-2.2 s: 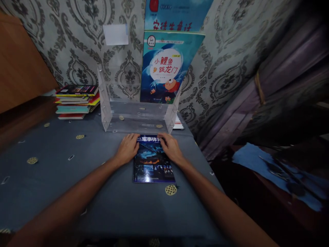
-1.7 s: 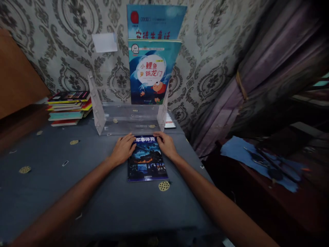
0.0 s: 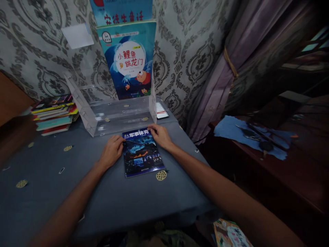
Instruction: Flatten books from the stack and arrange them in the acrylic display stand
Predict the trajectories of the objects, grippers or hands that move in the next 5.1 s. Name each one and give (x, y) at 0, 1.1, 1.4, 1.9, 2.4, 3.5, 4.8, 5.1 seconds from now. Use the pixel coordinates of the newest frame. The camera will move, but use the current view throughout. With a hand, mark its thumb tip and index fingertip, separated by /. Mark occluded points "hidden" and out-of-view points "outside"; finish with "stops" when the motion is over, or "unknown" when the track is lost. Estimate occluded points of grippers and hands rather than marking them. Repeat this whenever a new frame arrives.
dark blue military sports magazine: (142, 151) (142, 151) (141, 151) (142, 151) (142, 151) (142, 149) (138, 148) (134, 150)
left hand: (122, 143)/(127, 143) (123, 144)/(129, 144) (127, 146)/(133, 145) (145, 152)/(153, 151) (157, 168)/(163, 161) (148, 158)/(153, 154) (121, 132)/(122, 133) (119, 133)/(122, 135)
right hand: (151, 130)/(145, 127) (155, 135)/(149, 134) (155, 135)/(150, 133) (155, 136)/(149, 133) (154, 135)/(148, 132) (154, 135)/(149, 133) (148, 137)/(147, 131) (143, 141)/(144, 142)

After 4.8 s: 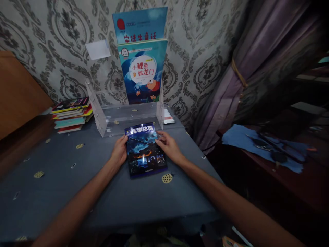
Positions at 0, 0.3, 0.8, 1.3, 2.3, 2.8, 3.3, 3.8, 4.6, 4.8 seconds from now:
dark blue military sports magazine: (145, 150) (141, 151) (145, 152) (145, 153) (137, 154) (137, 154) (136, 154) (138, 153) stops
left hand: (130, 134)/(131, 135) (128, 134)/(130, 137) (131, 140)/(129, 132) (139, 147)/(140, 140) (155, 160)/(150, 150) (154, 158)/(150, 149) (151, 155)/(149, 145) (132, 142)/(133, 137) stops
right hand: (155, 140)/(154, 134) (151, 142)/(151, 144) (153, 141)/(154, 144) (154, 143)/(153, 144) (161, 136)/(157, 134) (157, 140)/(152, 136) (153, 143)/(149, 137) (145, 140)/(142, 135) stops

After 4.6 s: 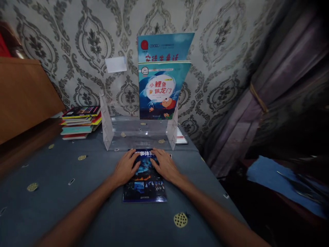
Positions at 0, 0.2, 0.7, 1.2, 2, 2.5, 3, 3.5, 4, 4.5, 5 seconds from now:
left hand: (139, 161)/(140, 154) (139, 161)/(140, 154) (139, 161)/(140, 154) (138, 162)/(140, 154) (138, 162)/(140, 155) (138, 161)/(140, 155) (142, 169)/(145, 162) (145, 174)/(149, 168) (151, 157)/(155, 154) (156, 175)/(161, 169) (157, 190)/(163, 181)
right hand: (151, 158)/(149, 152) (151, 158)/(149, 152) (153, 163)/(150, 156) (151, 172)/(151, 161) (144, 184)/(144, 169) (141, 191)/(138, 177) (142, 191)/(139, 178) (155, 168)/(148, 161) (163, 158)/(159, 151) (162, 158)/(158, 151) (160, 162)/(154, 155)

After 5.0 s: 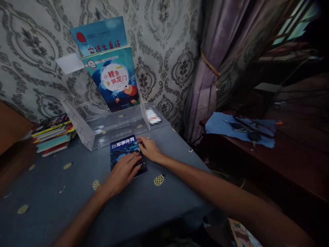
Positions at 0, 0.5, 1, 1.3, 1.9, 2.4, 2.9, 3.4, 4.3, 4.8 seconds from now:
dark blue military sports magazine: (127, 157) (128, 160) (128, 167) (127, 167) (128, 166) (127, 167) (127, 167) (127, 165) (128, 161) (128, 160)
left hand: (138, 166)/(142, 158) (118, 152)/(117, 146) (124, 153)/(126, 145) (146, 157)/(141, 149) (143, 153)/(141, 152) (144, 155)/(141, 150) (145, 157)/(142, 150) (147, 169)/(143, 152) (146, 180)/(146, 161) (144, 175)/(145, 164)
right hand: (139, 145)/(134, 140) (138, 148)/(133, 144) (143, 139)/(141, 140) (144, 138)/(142, 140) (150, 134)/(146, 134) (149, 137)/(144, 137) (146, 143)/(144, 142) (145, 141)/(141, 141) (138, 147)/(133, 143) (144, 164)/(139, 154)

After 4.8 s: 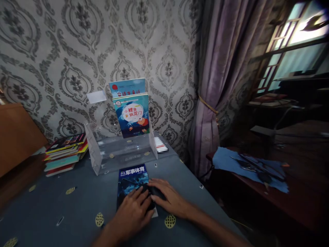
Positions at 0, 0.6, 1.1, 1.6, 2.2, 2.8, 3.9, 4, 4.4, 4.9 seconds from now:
dark blue military sports magazine: (135, 191) (137, 192) (135, 191) (135, 193) (134, 192) (135, 193) (136, 184) (135, 181) (136, 178) (136, 178)
left hand: (151, 212)/(153, 198) (152, 221)/(153, 198) (130, 176)/(130, 170) (129, 175)/(129, 169) (128, 176)/(129, 170) (123, 176)/(124, 171) (117, 164)/(122, 165) (116, 161)/(123, 162) (121, 166)/(126, 169) (127, 179)/(127, 172)
right hand: (152, 198)/(147, 185) (153, 218)/(146, 186) (136, 188)/(135, 173) (135, 185)/(135, 170) (136, 195)/(137, 177) (136, 195)/(137, 177) (147, 166)/(144, 171) (148, 162)/(145, 171) (151, 163)/(143, 168) (151, 169)/(148, 174)

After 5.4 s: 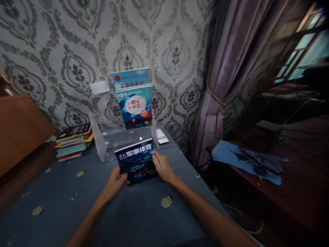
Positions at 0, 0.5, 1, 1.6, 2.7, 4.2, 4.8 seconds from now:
dark blue military sports magazine: (137, 162) (137, 150) (135, 140) (139, 121) (143, 120) (141, 123) (141, 126)
left hand: (128, 172)/(130, 163) (128, 159)/(129, 148) (129, 145)/(127, 138) (130, 128)/(127, 117) (134, 125)/(132, 116) (133, 126)/(128, 122) (132, 127)/(127, 126)
right hand: (152, 154)/(149, 159) (151, 145)/(147, 148) (147, 136)/(144, 137) (153, 119)/(147, 117) (153, 120)/(150, 115) (156, 123)/(151, 119) (157, 120)/(152, 117)

